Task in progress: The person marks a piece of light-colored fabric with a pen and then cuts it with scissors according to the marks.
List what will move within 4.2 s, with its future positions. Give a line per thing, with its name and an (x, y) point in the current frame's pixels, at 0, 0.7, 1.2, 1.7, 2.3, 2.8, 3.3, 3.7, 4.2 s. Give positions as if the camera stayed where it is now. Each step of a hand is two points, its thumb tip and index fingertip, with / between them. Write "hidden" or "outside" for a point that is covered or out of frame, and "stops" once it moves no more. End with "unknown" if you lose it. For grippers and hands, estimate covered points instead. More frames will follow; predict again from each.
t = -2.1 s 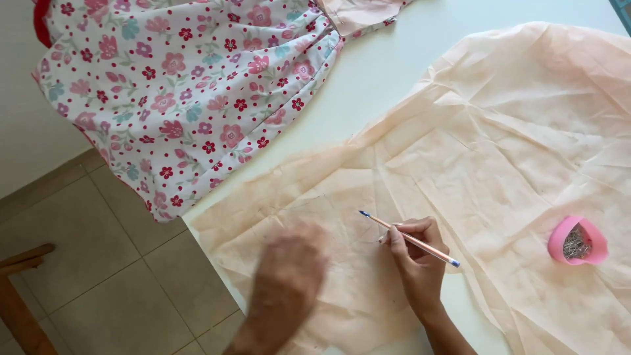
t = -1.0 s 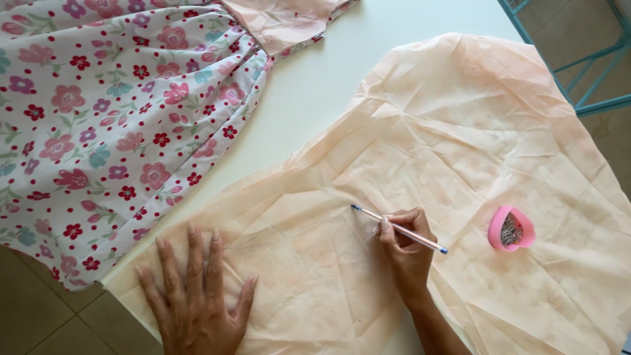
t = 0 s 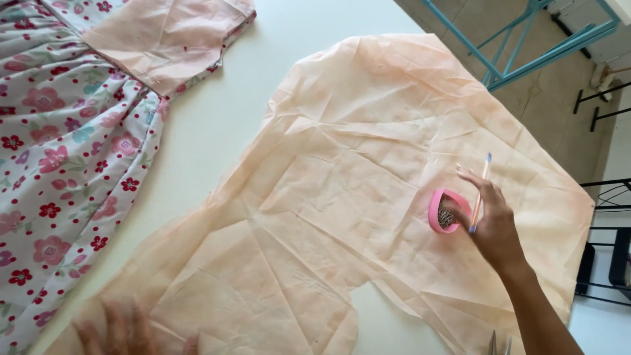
orange pen with blue ends: (480, 193) (525, 189) (443, 173) (444, 168) (526, 220) (509, 240) stops
pink heart-shaped pin container: (449, 211) (476, 206) stops
gold-handled scissors: (499, 345) (499, 345) (499, 345) (499, 345) (499, 345) (499, 345) outside outside (476, 352)
large light peach fabric: (360, 202) (360, 202) (360, 202) (360, 202) (360, 202) (360, 202) (360, 202) (360, 202) (379, 197)
left hand: (194, 330)/(161, 314) (345, 323)/(335, 298) (409, 291)/(421, 244) (409, 290)/(421, 244) (409, 291)/(421, 247) (416, 313)/(431, 276) outside outside outside
right hand: (449, 204)/(461, 173) (508, 186)/(507, 162) (417, 181)/(418, 185) (417, 176)/(417, 181) (519, 239)/(531, 261) unknown

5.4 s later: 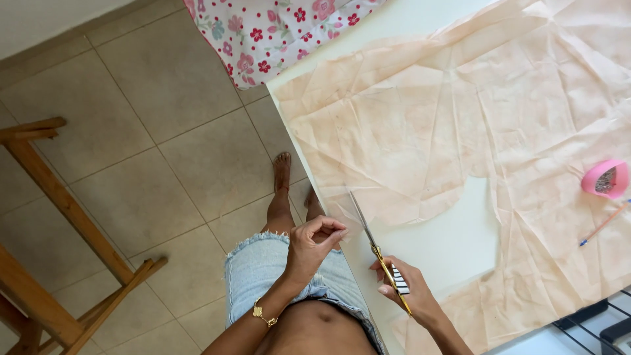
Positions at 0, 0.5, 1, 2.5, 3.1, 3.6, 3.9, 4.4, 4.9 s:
gold-handled scissors: (377, 251) (377, 248) (375, 245) (366, 211) (365, 211) (375, 274) (363, 264) (323, 234) (322, 207)
left hand: (348, 232)/(342, 232) (345, 232)/(342, 231) (345, 233)/(342, 232) (345, 235)/(341, 234) (344, 235)/(339, 231) (319, 195)/(321, 173) (330, 176)/(327, 171) (320, 174)/(326, 173) (324, 171)/(324, 169)
right hand: (377, 284)/(373, 275) (373, 279)/(379, 281) (374, 274)/(373, 276) (356, 240)/(368, 248) (356, 239)/(370, 250) (372, 307)/(379, 315) (367, 294)/(370, 305) (315, 256)/(308, 261) (310, 217)/(302, 223)

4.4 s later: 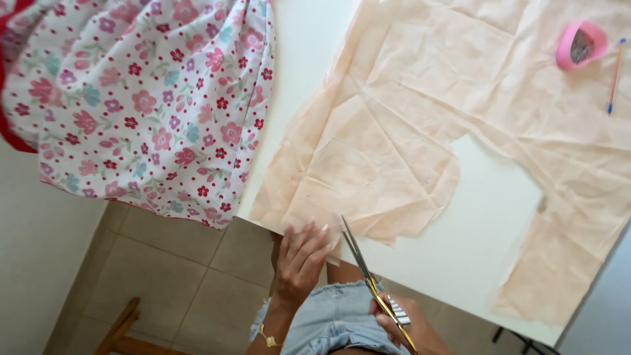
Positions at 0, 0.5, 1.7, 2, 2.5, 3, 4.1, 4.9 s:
gold-handled scissors: (370, 282) (350, 259) (378, 251) (370, 243) (366, 233) (349, 223) (335, 211) (321, 205)
large light peach fabric: (463, 94) (433, 96) (392, 113) (390, 110) (383, 110) (383, 112) (377, 104) (378, 101)
left hand: (327, 250)/(331, 247) (329, 243)/(327, 244) (310, 238)/(320, 239) (308, 241)/(319, 240) (304, 241)/(316, 240) (308, 241)/(314, 243) (300, 245)/(311, 243) (299, 246)/(314, 242)
right hand: (374, 314)/(374, 318) (346, 288)/(346, 288) (382, 283)/(395, 280) (378, 273)/(380, 260) (372, 264)/(386, 259) (354, 252)/(369, 250) (341, 241)/(360, 235) (326, 234)/(348, 229)

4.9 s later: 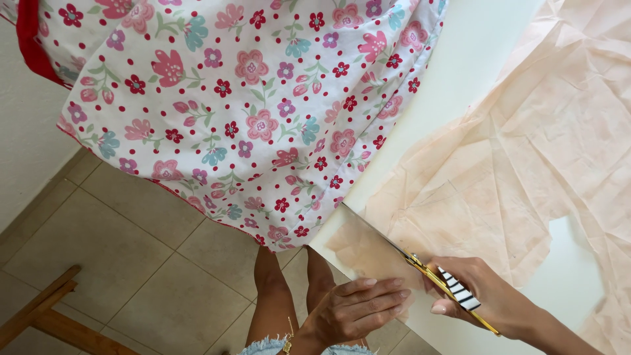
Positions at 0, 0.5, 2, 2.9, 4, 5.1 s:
gold-handled scissors: (413, 259) (411, 255) (390, 348) (338, 280) (343, 282) (345, 262)
large light peach fabric: (542, 168) (545, 166) outside (565, 178) (555, 170) outside
small peach fabric scrap: (367, 254) (369, 253) (300, 99) stops
left hand: (387, 309)/(402, 307) (387, 308)/(398, 307) (377, 211)/(379, 168) (363, 216)/(374, 166) (361, 214)/(372, 167) (356, 187)/(404, 204)
right hand: (425, 303)/(440, 299) (418, 295)/(440, 293) outside (322, 305)/(307, 304) (323, 304)/(313, 318) (328, 288)/(314, 295)

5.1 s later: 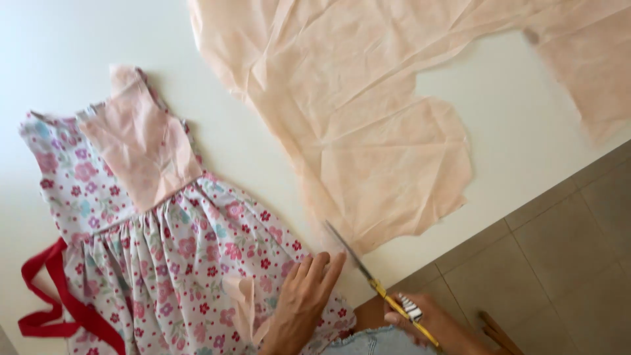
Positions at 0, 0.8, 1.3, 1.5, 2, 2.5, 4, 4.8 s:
gold-handled scissors: (376, 286) (347, 308) (340, 298) (342, 299) (345, 302) (355, 266) (367, 242) (370, 214)
large light peach fabric: (375, 69) (342, 84) (336, 91) (336, 92) (337, 95) (337, 91) (341, 85) (353, 79)
left hand: (318, 280)/(340, 252) (332, 259)/(336, 256) (334, 254)/(336, 253) (334, 257)/(336, 254) (332, 258)/(336, 255) (328, 260)/(334, 257) (329, 262)/(330, 256) (324, 258)/(333, 257)
right hand: (383, 314)/(388, 320) (337, 335)/(330, 338) (331, 314)/(324, 317) (328, 317)/(325, 321) (329, 320)/(332, 328) (347, 295)/(341, 304) (358, 263)/(358, 278) (366, 239)/(374, 253)

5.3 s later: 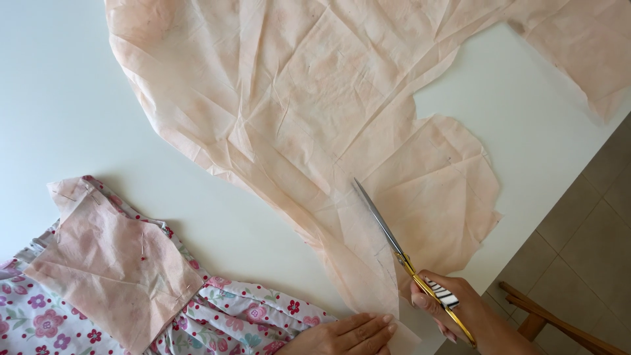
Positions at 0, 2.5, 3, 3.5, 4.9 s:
gold-handled scissors: (403, 259) (374, 193) (381, 197) (382, 203) (355, 167)
large light peach fabric: (340, 104) (343, 48) stops
right hand: (419, 270)/(420, 300) (380, 218)/(392, 230) (393, 231)/(408, 229) (403, 235)/(411, 229) (369, 174)/(377, 197)

